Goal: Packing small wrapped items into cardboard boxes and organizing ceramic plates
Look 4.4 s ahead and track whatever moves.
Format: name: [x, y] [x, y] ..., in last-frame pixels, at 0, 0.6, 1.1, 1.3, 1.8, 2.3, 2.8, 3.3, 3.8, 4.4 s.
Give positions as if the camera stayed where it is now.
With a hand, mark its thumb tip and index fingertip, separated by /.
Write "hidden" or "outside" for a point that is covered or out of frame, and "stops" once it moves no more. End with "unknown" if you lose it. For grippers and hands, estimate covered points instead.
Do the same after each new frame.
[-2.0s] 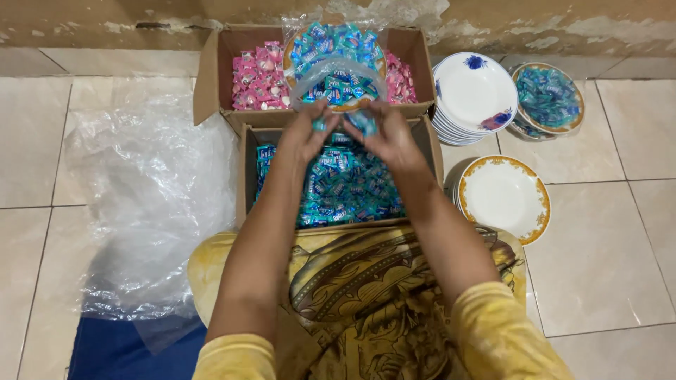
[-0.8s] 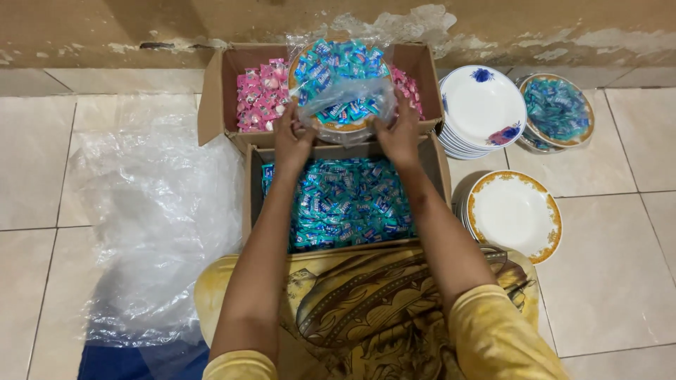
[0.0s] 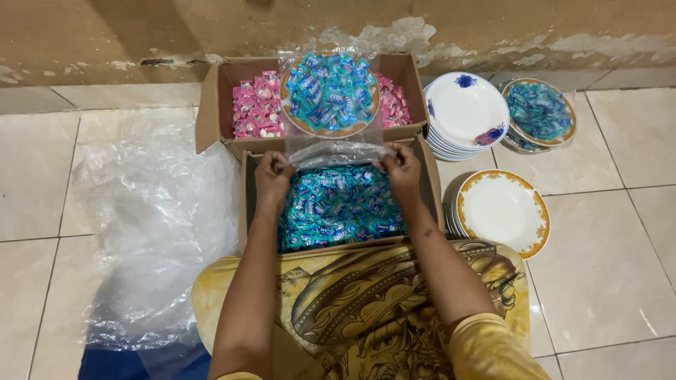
gold-rimmed plate of blue candies in a clear bag: [330, 95] [330, 96] [330, 96] [329, 96] [329, 96] [328, 101] [337, 112] [372, 150] [363, 174] [387, 198]
left hand: [292, 164]/[287, 159] [290, 175]/[286, 169] [290, 178]/[287, 177] [291, 177]/[284, 185] [274, 135]/[272, 123] [280, 90]/[286, 98] [291, 113]/[275, 119] [313, 172]/[309, 162] [296, 167]/[314, 157] [334, 174]/[336, 154]
right hand: [379, 153]/[383, 144] [381, 168]/[387, 164] [385, 171]/[389, 168] [392, 169]/[390, 168] [385, 140]/[390, 127] [376, 113]/[382, 95] [396, 144]/[368, 142] [424, 171]/[404, 149] [448, 184]/[446, 168] [461, 194]/[430, 186]

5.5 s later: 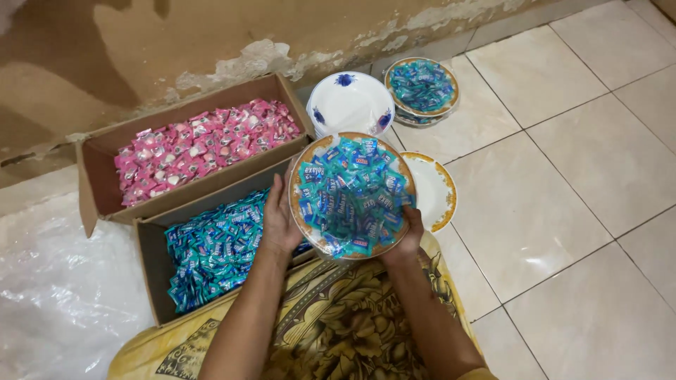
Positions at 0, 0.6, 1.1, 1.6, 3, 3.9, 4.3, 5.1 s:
gold-rimmed plate of blue candies in a clear bag: [352, 195] [449, 101] [428, 81] [430, 83] [422, 84] stops
empty white plate with gold rim: [425, 191] [425, 191] [425, 191] [425, 191] [418, 195] [225, 135] [224, 137] [196, 143]
left hand: [275, 171]/[301, 162] [279, 213]/[277, 203] [250, 246]/[246, 238] [253, 244]/[249, 236] [220, 250]/[224, 243] [232, 256]/[236, 249] [218, 250]/[220, 239] [46, 303]/[60, 296]
right hand: [406, 205]/[390, 190] [488, 120]/[476, 104] [458, 88]/[447, 77] [448, 112]/[452, 104] [458, 183]/[476, 174] [264, 134]/[282, 122] [268, 141]/[277, 128] [271, 163]/[277, 139]

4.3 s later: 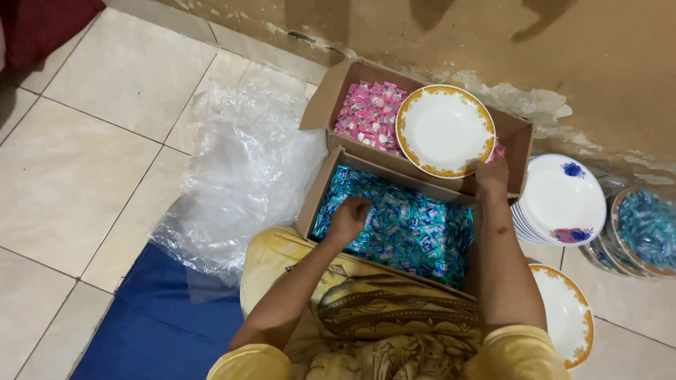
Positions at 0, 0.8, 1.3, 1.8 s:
empty clear plastic bag: hidden [249, 154] [262, 149] [388, 167]
left hand: [364, 207]/[372, 200] [258, 154]/[266, 155] [250, 144]/[253, 139] [336, 139]/[339, 129]
right hand: [465, 156]/[479, 152] [463, 182]/[483, 167] [431, 199]/[433, 187] [426, 197]/[414, 194]

